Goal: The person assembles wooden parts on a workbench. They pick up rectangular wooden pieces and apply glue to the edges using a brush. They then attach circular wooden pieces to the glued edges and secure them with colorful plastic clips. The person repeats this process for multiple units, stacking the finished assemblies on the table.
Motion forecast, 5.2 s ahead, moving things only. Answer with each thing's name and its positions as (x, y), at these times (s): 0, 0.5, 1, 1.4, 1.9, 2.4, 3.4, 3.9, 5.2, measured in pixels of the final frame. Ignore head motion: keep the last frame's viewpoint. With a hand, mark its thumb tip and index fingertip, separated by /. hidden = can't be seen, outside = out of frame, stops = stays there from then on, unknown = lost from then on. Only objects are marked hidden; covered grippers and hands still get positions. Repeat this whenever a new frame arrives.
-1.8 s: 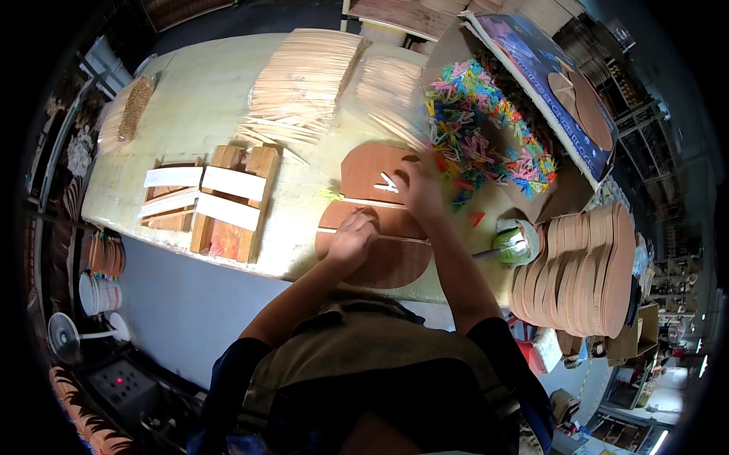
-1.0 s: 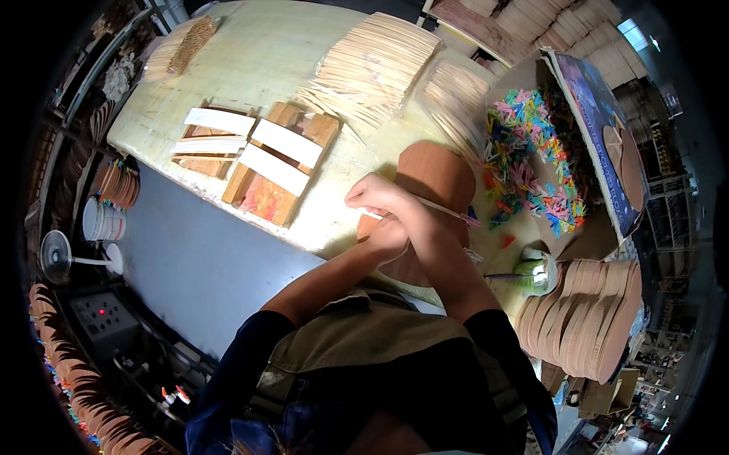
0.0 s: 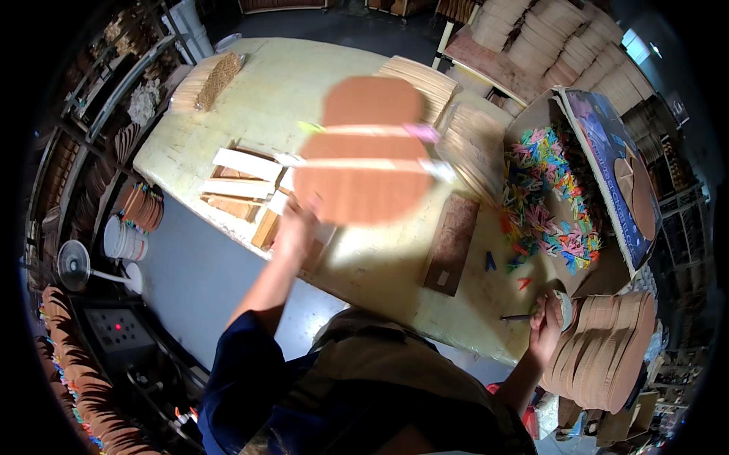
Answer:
guitar-shaped wooden panel: (364, 151) (290, 106) (294, 115) stops
guitar-shaped wooden panel: hidden (636, 348) (623, 351) (646, 358) (458, 267) (441, 255) (443, 258) (437, 256) (435, 258)
white plastic clip: (289, 160) hidden hidden hidden (249, 127) stops
left hand: (317, 196)/(311, 196) (265, 122)/(252, 126) (485, 241)/(501, 224) (500, 285)/(513, 274) (410, 275)/(405, 259) (379, 256)/(369, 240) (437, 245)/(438, 245) (447, 248)/(449, 249) (449, 253)/(455, 247)
right hand: (553, 303)/(545, 292) (571, 355)/(568, 347) (620, 385)/(618, 402) (646, 413)/(645, 413) (481, 318)/(483, 312) (487, 268)/(488, 257) (495, 259)/(494, 259) (485, 261)/(478, 259) (389, 227)/(388, 227)

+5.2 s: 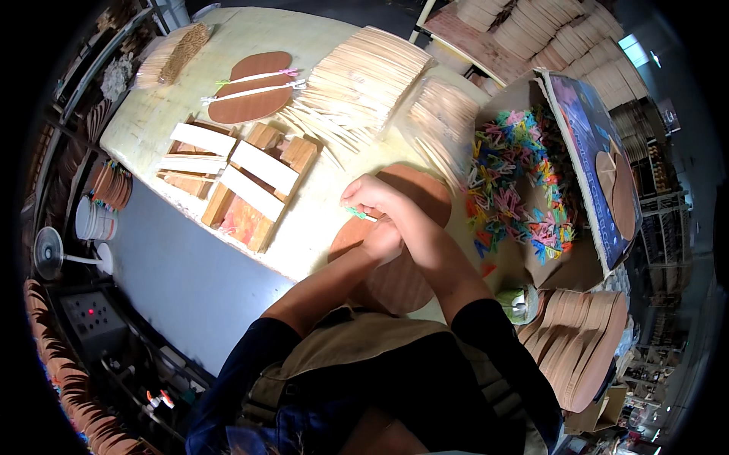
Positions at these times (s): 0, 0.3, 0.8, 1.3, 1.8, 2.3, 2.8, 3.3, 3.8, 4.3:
thin wooden brace: (378, 221) (395, 228) stops
thin wooden brace: hidden hidden hidden (186, 179) (198, 158) (395, 262) (393, 262) (388, 260) (379, 258) (354, 247)
blue plastic clip: hidden hidden hidden hidden (473, 275) (451, 281) stops
yellow-green plastic clip: hidden hidden hidden hidden hidden (455, 246) (455, 246) (433, 214) (368, 212) (325, 235)
left hand: (406, 235)/(412, 229) (405, 234)/(407, 233) (391, 223)/(400, 211) (185, 175)/(181, 186) (195, 164)/(198, 162) (385, 258)/(386, 257) (387, 260)/(387, 258) (388, 260)/(388, 259) (390, 261)/(392, 258) (396, 253)/(402, 243)
right hand: (343, 205)/(343, 204) (413, 174)/(413, 167) (464, 244)/(475, 235) (468, 264)/(472, 256) (474, 279)/(478, 274) (458, 279)/(456, 277) (456, 267)/(457, 262) (438, 205)/(444, 204) (361, 200)/(361, 197) (314, 225)/(314, 224)

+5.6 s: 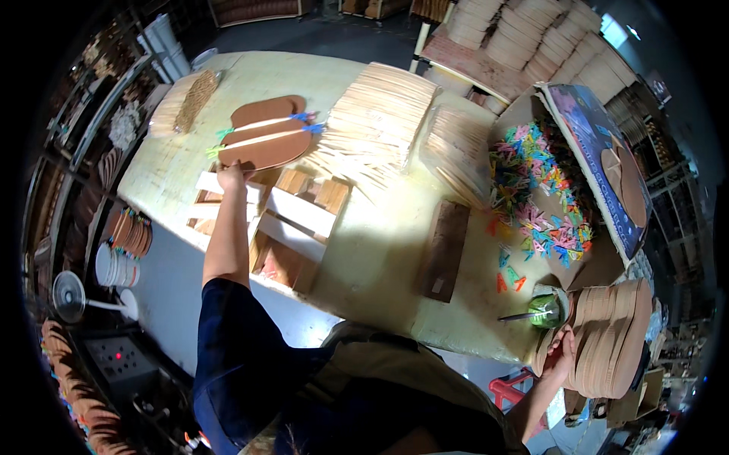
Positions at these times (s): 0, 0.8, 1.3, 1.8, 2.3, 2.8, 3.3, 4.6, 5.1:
guitar-shaped wooden panel: (632, 339) (632, 339) (632, 339) (632, 339) (630, 347) (555, 279) (440, 272) (446, 273) (446, 273)
thin wooden brace: (262, 124) (280, 122) stops
thin wooden brace: (264, 139) (279, 139) stops
green plastic clip: (224, 132) (245, 127) stops
yellow-green plastic clip: (214, 150) (234, 147) stops
orange plastic clip: (501, 282) (501, 282) (501, 282) (501, 282) (501, 282) hidden hidden (481, 273) (478, 270)
left hand: (240, 158)/(232, 155) (363, 153)/(349, 147) (386, 156)/(374, 148) (497, 253)/(521, 230) (586, 372)/(612, 366) (504, 289)/(510, 266) (374, 271)/(364, 261) (442, 262)/(444, 262) (444, 262)/(445, 263)
right hand: (570, 336)/(568, 328) (563, 334)/(561, 330) (557, 309)/(555, 304) (637, 374)/(647, 385) (630, 376)/(630, 379) (544, 346)/(548, 340) (492, 278)/(497, 277) (485, 270)/(480, 267) (495, 259)/(504, 259)

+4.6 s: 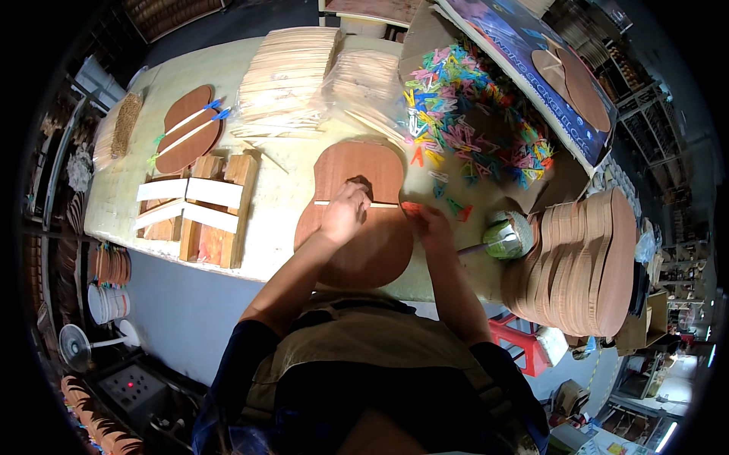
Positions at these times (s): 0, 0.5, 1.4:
thin wooden brace: (357, 204) (358, 204) (336, 203)
light blue plastic clip: (439, 189) (440, 189) (306, 194)
right hand: (422, 205)/(416, 203) (434, 192)/(446, 189) (298, 190)/(296, 189)

